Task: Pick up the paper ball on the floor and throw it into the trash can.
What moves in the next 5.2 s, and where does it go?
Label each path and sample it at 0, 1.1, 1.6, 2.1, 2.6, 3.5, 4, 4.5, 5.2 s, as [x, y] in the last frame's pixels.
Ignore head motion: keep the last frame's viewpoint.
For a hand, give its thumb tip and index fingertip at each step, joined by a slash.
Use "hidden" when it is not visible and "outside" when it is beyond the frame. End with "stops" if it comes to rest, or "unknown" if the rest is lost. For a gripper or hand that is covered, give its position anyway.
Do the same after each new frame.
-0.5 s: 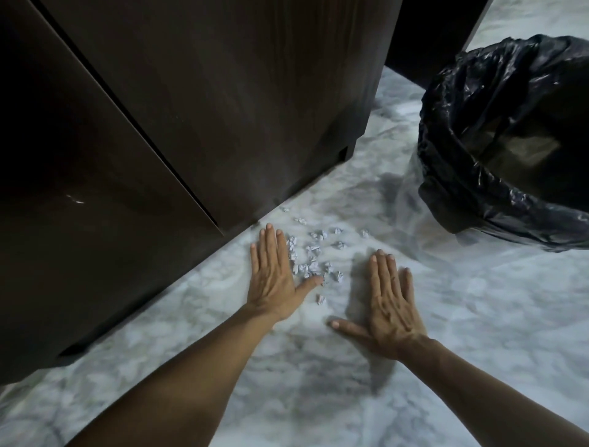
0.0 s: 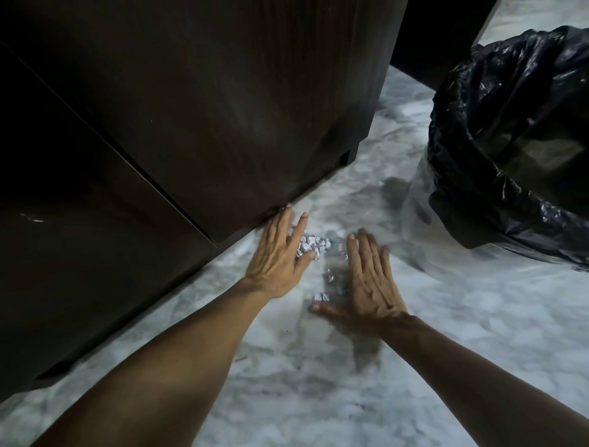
bunch of small crumpled paper balls: [312, 246] hidden hidden hidden hidden hidden hidden outside hidden
bunch of small crumpled paper balls: [335, 278] [316, 247] hidden hidden hidden hidden [424, 266] hidden hidden
left hand: [312, 249]/[302, 214] [287, 236]/[279, 253] [296, 239]/[277, 254] [295, 252]/[272, 276] [291, 275]/[273, 302] [300, 296]/[300, 292] [314, 229]/[289, 263] outside outside/[563, 134]
right hand: [309, 305]/[352, 234] [317, 246]/[322, 245] [331, 258]/[347, 275] [375, 257]/[403, 294] [324, 266]/[340, 261] [361, 302]/[376, 303] [389, 238]/[416, 276] outside outside

